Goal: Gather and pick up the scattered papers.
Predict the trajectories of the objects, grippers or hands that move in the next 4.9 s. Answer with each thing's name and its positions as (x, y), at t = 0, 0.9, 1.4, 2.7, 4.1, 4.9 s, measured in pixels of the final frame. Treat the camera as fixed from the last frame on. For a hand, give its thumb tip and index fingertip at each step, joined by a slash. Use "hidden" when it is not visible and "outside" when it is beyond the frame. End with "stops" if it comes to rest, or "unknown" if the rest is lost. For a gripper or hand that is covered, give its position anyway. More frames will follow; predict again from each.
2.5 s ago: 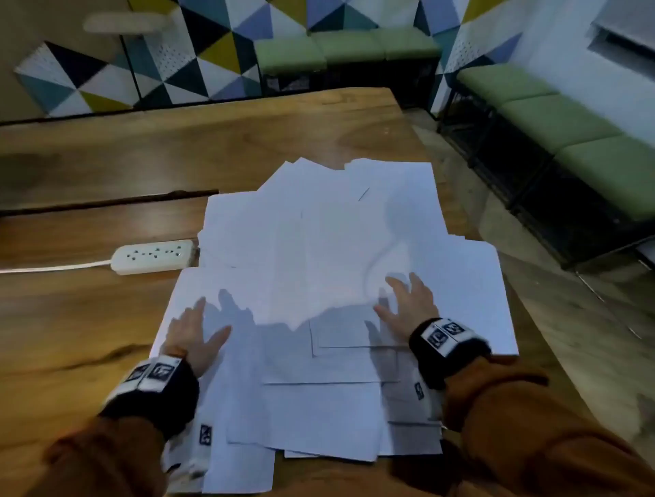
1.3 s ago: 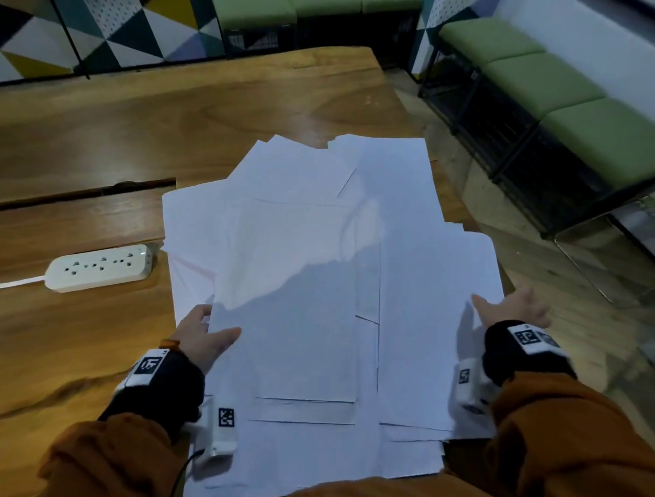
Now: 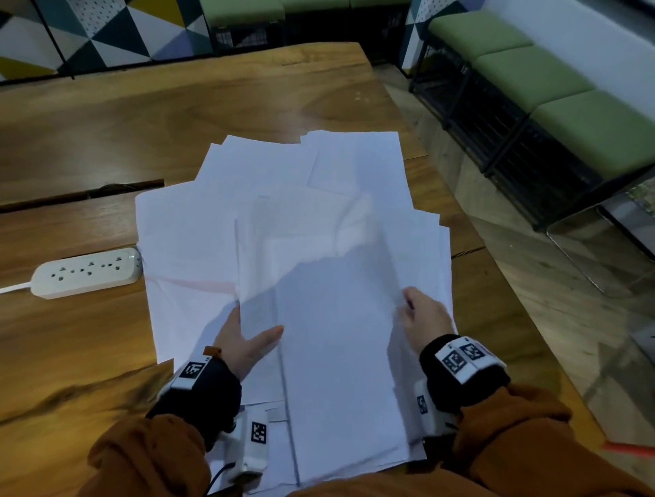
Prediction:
stack of white paper sheets: (312, 307) (311, 300) (307, 306) (310, 307) (312, 300) (315, 291)
left hand: (285, 325)/(266, 296) (270, 321)/(256, 302) (285, 326)/(263, 300) (263, 314)/(252, 313) (254, 276)/(253, 222) (383, 341)/(373, 302)
right hand: (402, 308)/(401, 310) (424, 243)/(431, 251) (384, 327)/(405, 351) (418, 286)/(443, 273) (398, 306)/(404, 291) (405, 284)/(410, 282)

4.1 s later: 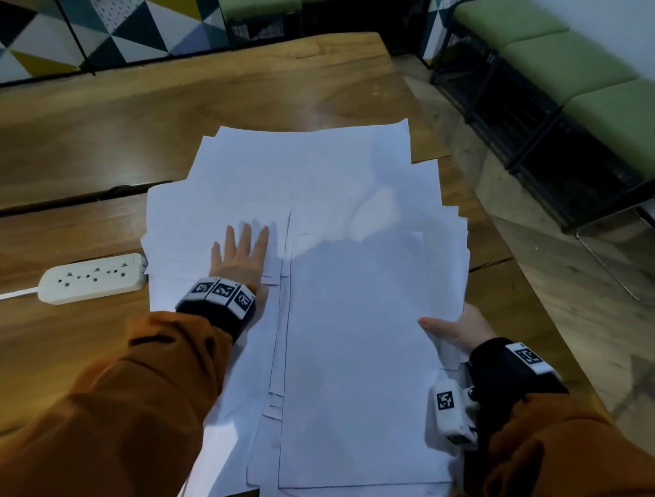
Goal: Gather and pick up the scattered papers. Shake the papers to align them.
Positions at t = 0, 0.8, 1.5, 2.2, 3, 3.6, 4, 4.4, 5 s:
stack of white paper sheets: (322, 313) (325, 304) (340, 311) (324, 291) (323, 315) (326, 307) (326, 250) (332, 44) (348, 66)
left hand: (261, 285)/(262, 227) (398, 366)/(388, 319) (266, 264)/(251, 241) (233, 291)/(239, 287) (253, 322)/(260, 320) (290, 305)/(282, 283) (278, 285)/(273, 290) (249, 197)/(226, 190) (245, 298)/(223, 304)
right hand: (415, 324)/(422, 305) (423, 298)/(428, 295) (416, 316)/(423, 299) (407, 314)/(407, 292) (384, 298)/(387, 278) (387, 287)/(392, 269) (416, 288)/(399, 272) (451, 182)/(470, 163) (535, 317)/(500, 244)

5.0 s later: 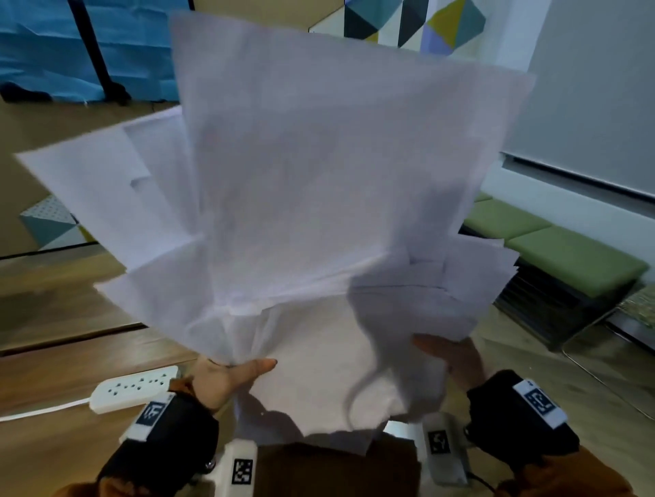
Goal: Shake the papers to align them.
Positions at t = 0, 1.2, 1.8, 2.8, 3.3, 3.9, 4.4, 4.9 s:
stack of white paper sheets: (327, 246) (348, 283) (335, 302) (341, 318) (336, 335) (336, 342) (338, 345) (327, 341)
left hand: (275, 362)/(266, 360) (271, 378)/(265, 370) (273, 396)/(258, 362) (271, 379)/(259, 374) (284, 376)/(267, 349) (291, 364)/(263, 317) (287, 371)/(266, 323) (298, 373)/(272, 345)
right hand: (422, 346)/(413, 321) (410, 374)/(427, 362) (423, 354)/(424, 328) (410, 365)/(418, 354) (392, 405)/(384, 364) (391, 351)/(403, 307) (389, 371)/(388, 344) (371, 384)/(384, 345)

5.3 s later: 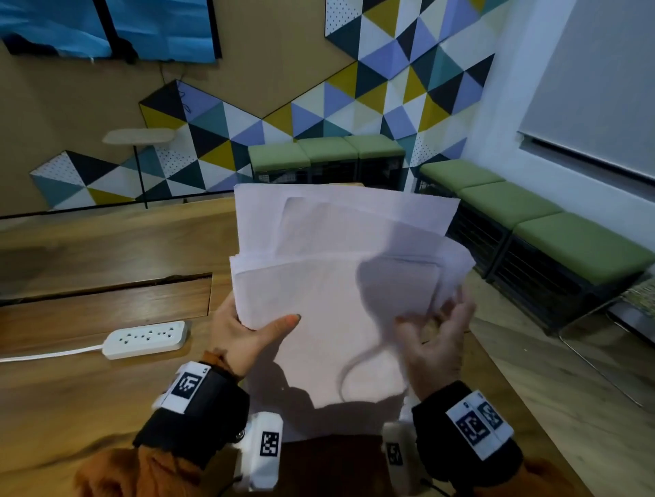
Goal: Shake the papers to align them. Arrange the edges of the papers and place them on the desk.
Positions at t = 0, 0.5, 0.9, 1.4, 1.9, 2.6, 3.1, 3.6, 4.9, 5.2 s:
stack of white paper sheets: (333, 307) (284, 306) (276, 324) (290, 346) (319, 333) (327, 346) stops
left hand: (297, 318)/(280, 290) (278, 342)/(288, 316) (283, 353)/(282, 314) (290, 357)/(287, 321) (304, 352)/(296, 309) (284, 333)/(292, 319) (280, 331)/(267, 305) (272, 330)/(251, 287) (287, 320)/(206, 248) (277, 309)/(260, 244)
right hand: (400, 317)/(447, 273) (314, 315)/(298, 264) (285, 350)/(280, 276) (289, 307)/(309, 225) (368, 250)/(339, 241) (396, 330)/(427, 226) (388, 343)/(403, 305) (394, 331)/(398, 288) (399, 315)/(422, 254) (399, 320)/(412, 260)

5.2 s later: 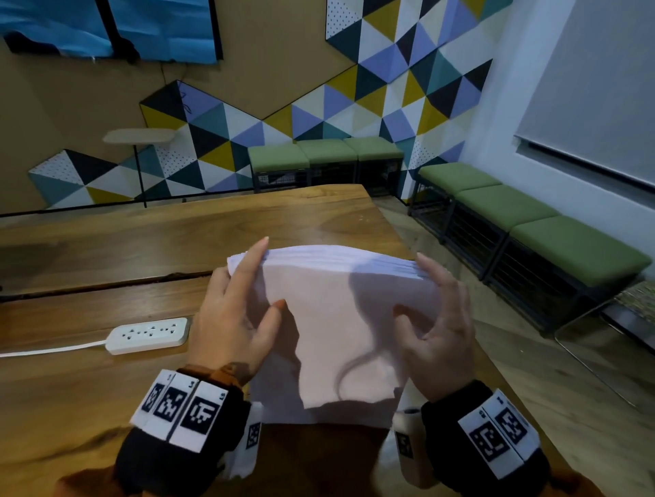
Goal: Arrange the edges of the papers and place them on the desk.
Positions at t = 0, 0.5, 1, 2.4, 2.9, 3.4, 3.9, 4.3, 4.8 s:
stack of white paper sheets: (330, 333) (328, 325) (315, 300) (335, 365) (332, 369) (334, 373) (335, 372) (332, 378) (333, 379)
left hand: (283, 302)/(268, 238) (291, 327)/(284, 316) (281, 313)/(274, 295) (273, 384)/(238, 333) (217, 342)/(239, 342) (231, 316)/(240, 330) (216, 313)/(228, 324) (251, 372)/(227, 351) (258, 380)/(234, 338)
right hand: (401, 313)/(413, 256) (376, 323)/(382, 312) (387, 361)/(443, 333) (444, 330)/(444, 317) (439, 314)/(432, 324) (442, 313)/(432, 331) (439, 317)/(432, 335) (416, 399)/(436, 327) (421, 355)/(422, 337)

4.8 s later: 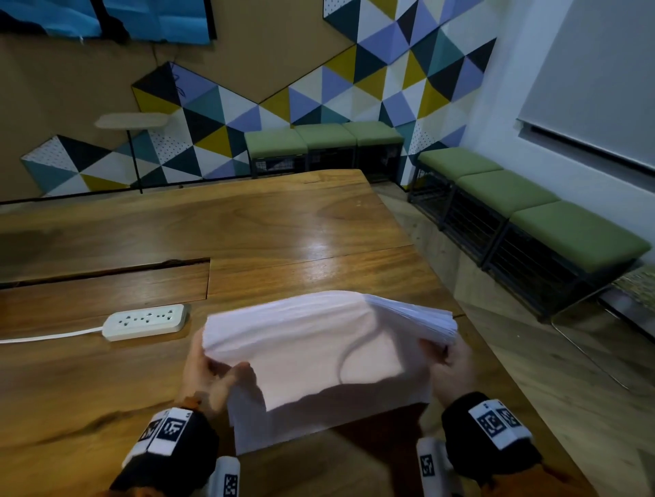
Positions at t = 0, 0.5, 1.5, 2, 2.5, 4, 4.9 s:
stack of white paper sheets: (330, 364) (330, 346) (329, 354) (331, 356) (332, 351) (332, 311) (327, 313)
left hand: (254, 365)/(229, 323) (253, 358)/(248, 345) (215, 315)/(230, 319) (233, 354)/(234, 333) (240, 349)/(230, 348) (268, 321)/(268, 307) (273, 334)/(270, 335)
right hand: (418, 339)/(419, 322) (417, 363)/(423, 349) (444, 324)/(443, 316) (426, 358)/(427, 329) (427, 360)/(426, 335) (398, 327)/(393, 322) (388, 343)/(385, 337)

